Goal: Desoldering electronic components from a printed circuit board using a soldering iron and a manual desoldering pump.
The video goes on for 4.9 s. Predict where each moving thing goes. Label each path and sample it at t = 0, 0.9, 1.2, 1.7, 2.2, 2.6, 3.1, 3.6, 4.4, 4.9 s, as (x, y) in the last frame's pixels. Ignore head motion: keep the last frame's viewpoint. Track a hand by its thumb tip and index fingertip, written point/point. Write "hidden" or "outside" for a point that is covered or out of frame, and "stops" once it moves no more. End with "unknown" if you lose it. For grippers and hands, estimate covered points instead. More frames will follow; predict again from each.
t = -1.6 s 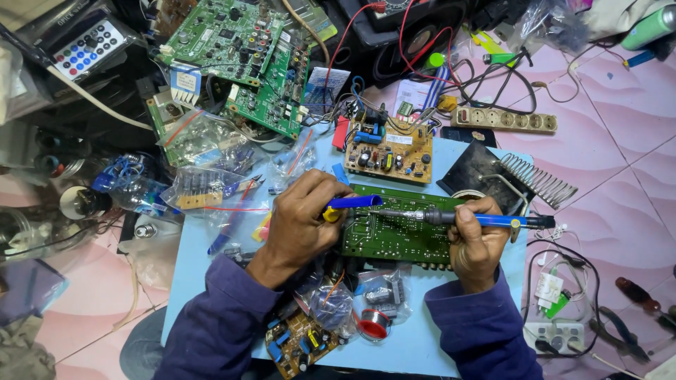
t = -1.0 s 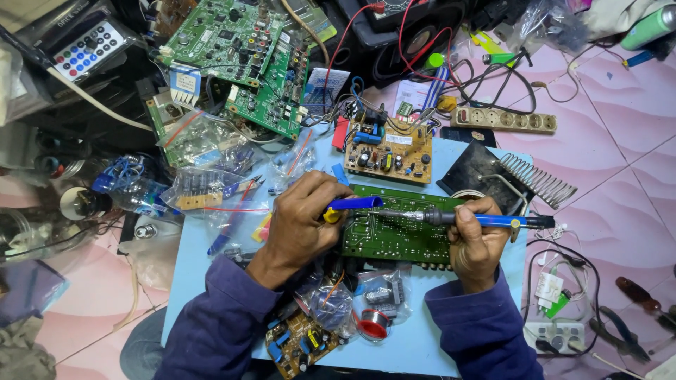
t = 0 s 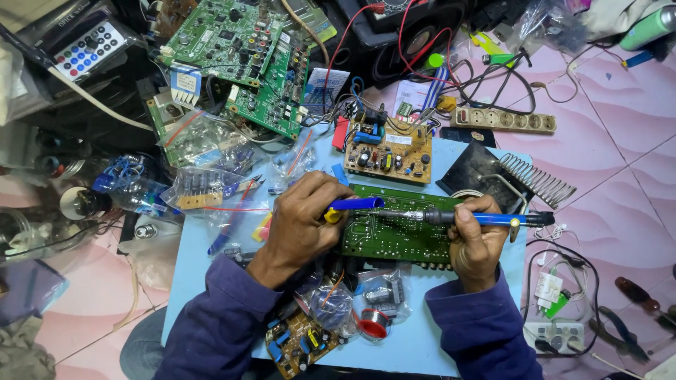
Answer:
blue and yellow desoldering pump: (338, 209) (330, 195) stops
left hand: (349, 201)/(353, 197) (331, 194)/(336, 185) (338, 195)/(340, 188) stops

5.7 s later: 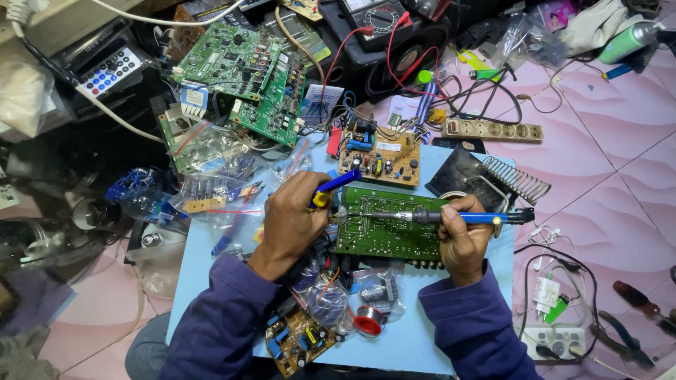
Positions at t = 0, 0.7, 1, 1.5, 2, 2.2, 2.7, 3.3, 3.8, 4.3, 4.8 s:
blue and yellow desoldering pump: (323, 192) (333, 212) (340, 218) (343, 219) (341, 218) (340, 218) (339, 223) (339, 224) (336, 222) (250, 170) (252, 221)
left hand: (327, 194)/(329, 184) (341, 211)/(347, 201) (347, 222)/(344, 211) (352, 219)/(344, 211) (350, 220)/(343, 211) (348, 223)/(345, 213) (339, 231)/(346, 223) (337, 232)/(348, 226) (333, 232)/(346, 221) (271, 158)/(264, 154) (283, 213)/(256, 200)

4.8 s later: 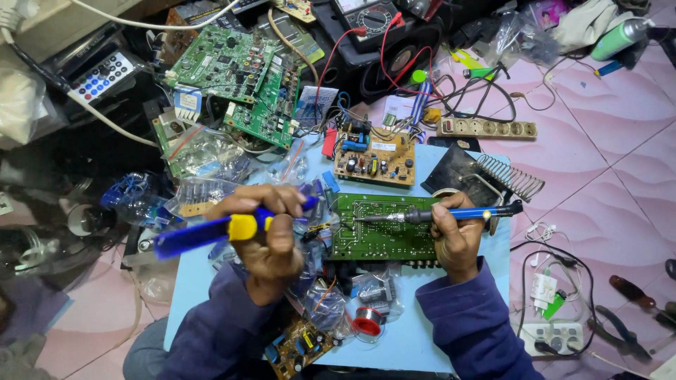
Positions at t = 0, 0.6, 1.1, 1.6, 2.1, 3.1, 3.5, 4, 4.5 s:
blue and yellow desoldering pump: (247, 225) (295, 209) (311, 226) (295, 211) (249, 191) (240, 198) (283, 203) (295, 210) (298, 215)
left hand: (278, 216)/(251, 203) (321, 207)/(310, 200) (342, 222)/(327, 217) (323, 207)/(311, 204) (193, 207)/(271, 198) (259, 195)/(261, 183) (312, 201)/(296, 194) (324, 208)/(310, 204) (326, 211)/(313, 210)

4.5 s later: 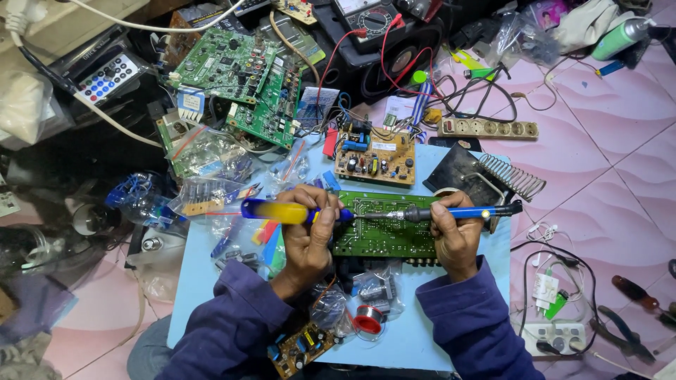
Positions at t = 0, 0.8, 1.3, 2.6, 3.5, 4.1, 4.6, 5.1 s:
blue and yellow desoldering pump: (299, 213) (240, 189) (231, 196) (287, 203) (295, 209) (241, 192) (229, 200) (262, 200)
left hand: (327, 209)/(314, 208) (190, 191)/(259, 196) (246, 194)/(252, 189) (314, 199)/(301, 197) (320, 205)/(307, 203) (199, 225)/(262, 193) (244, 198)/(248, 198) (298, 194)/(278, 189)

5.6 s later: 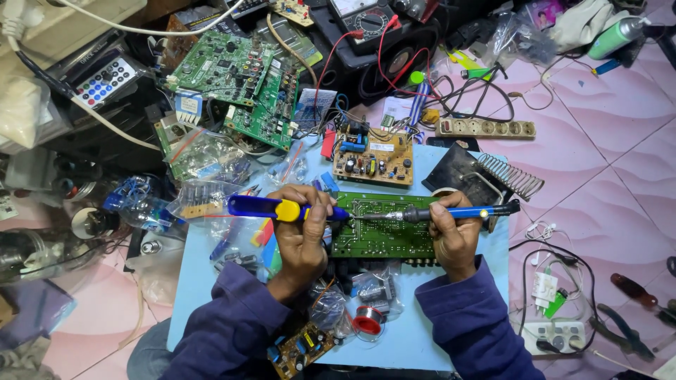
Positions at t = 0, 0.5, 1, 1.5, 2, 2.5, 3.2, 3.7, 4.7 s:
blue and yellow desoldering pump: (289, 210) (295, 214) (292, 210) (234, 200) (231, 200) (232, 200) (232, 198) (224, 191) (292, 207)
left hand: (317, 205)/(305, 203) (323, 208)/(312, 207) (318, 204)/(305, 204) (226, 199)/(257, 206) (228, 201)/(252, 206) (216, 202)/(254, 203) (245, 204)/(255, 194) (256, 185)/(236, 181) (318, 201)/(304, 201)

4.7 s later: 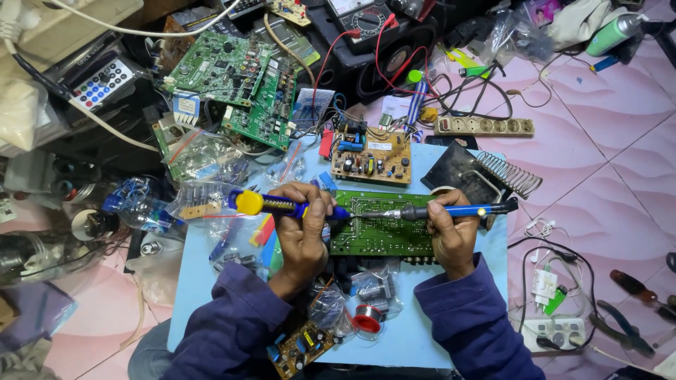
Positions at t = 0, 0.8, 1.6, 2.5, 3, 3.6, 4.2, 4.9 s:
blue and yellow desoldering pump: (290, 207) (226, 197) (226, 201) (286, 202) (292, 208) (235, 193) (238, 195) (254, 196)
left hand: (316, 201)/(302, 201) (168, 217)/(247, 203) (237, 202)/(242, 197) (309, 196)/(297, 196) (318, 204)/(304, 204) (222, 199)/(252, 188) (263, 187)/(254, 189) (281, 188)/(268, 188)

